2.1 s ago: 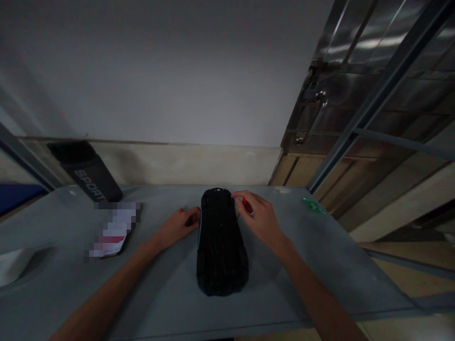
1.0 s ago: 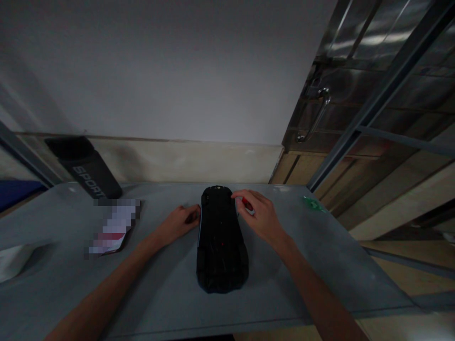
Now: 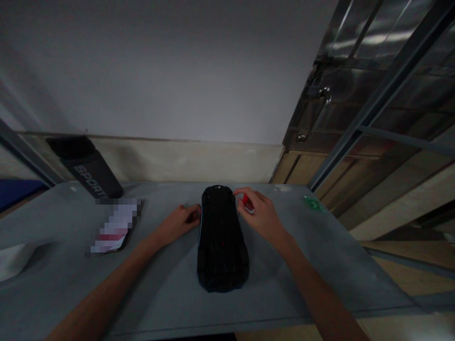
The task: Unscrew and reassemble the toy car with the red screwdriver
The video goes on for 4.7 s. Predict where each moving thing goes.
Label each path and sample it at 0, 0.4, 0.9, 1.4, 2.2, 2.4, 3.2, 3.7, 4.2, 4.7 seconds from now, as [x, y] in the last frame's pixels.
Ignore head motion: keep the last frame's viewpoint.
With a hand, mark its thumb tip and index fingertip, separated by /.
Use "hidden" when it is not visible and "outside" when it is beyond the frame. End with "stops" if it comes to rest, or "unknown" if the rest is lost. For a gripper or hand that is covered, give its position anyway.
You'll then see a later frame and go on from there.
red screwdriver: [245, 202] [245, 202] [246, 203] [246, 203] [218, 201] [209, 204] [202, 206] stops
right hand: [240, 202]/[232, 198] [240, 202]/[232, 197] [240, 203]/[231, 199] [238, 201]/[231, 195] [213, 201]/[210, 202] [202, 207]/[198, 207] [197, 208]/[194, 206] [198, 207]/[191, 202] stops

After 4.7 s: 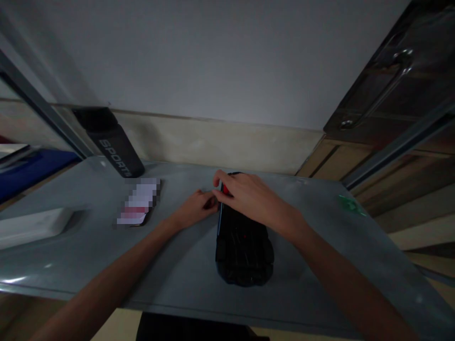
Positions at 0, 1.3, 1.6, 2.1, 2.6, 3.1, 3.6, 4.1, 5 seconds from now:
red screwdriver: [225, 190] [225, 192] [225, 192] [224, 191] [242, 183] [263, 172] [271, 196] [272, 194] hidden
left hand: [217, 205]/[215, 206] [217, 204]/[217, 205] [217, 204]/[215, 206] [217, 204]/[215, 207] [217, 204]/[217, 205] [218, 205]/[219, 205] [220, 204]/[222, 205] [220, 204]/[220, 205] [223, 198]/[228, 178]
right hand: [219, 191]/[214, 185] [223, 196]/[210, 195] [221, 194]/[211, 193] [219, 194]/[211, 186] [221, 196]/[214, 188] [257, 176]/[249, 174] [269, 195]/[264, 194] [269, 193]/[264, 193] [248, 165]/[237, 175]

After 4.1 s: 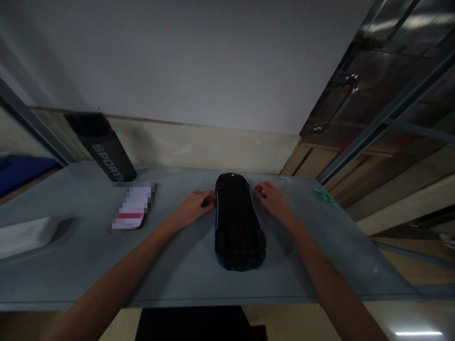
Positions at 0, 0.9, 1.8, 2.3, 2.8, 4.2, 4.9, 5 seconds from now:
red screwdriver: [261, 192] hidden [261, 201] hidden hidden hidden hidden hidden
black toy car chassis: [238, 221] [240, 221] [240, 223] [258, 215] [281, 218] stops
left hand: [214, 204]/[215, 205] [217, 198]/[221, 180] [223, 205]/[220, 180] [224, 203]/[220, 180] stops
right hand: [258, 192]/[254, 192] [239, 167]/[230, 176] [213, 208]/[213, 180] [255, 194]/[251, 176] [292, 205]/[280, 195] [280, 204]/[272, 205] [278, 204]/[269, 203] [279, 204]/[269, 202]

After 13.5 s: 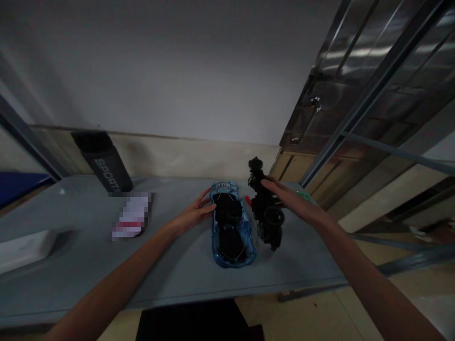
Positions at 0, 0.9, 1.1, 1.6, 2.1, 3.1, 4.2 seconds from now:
black toy car chassis: [264, 204] [233, 224] stops
right hand: [260, 180]/[256, 180] [213, 205]/[228, 196] [232, 194]/[234, 191] [248, 209]/[250, 211] [252, 220]/[251, 222] [244, 207]/[246, 212] [242, 209]/[245, 211]

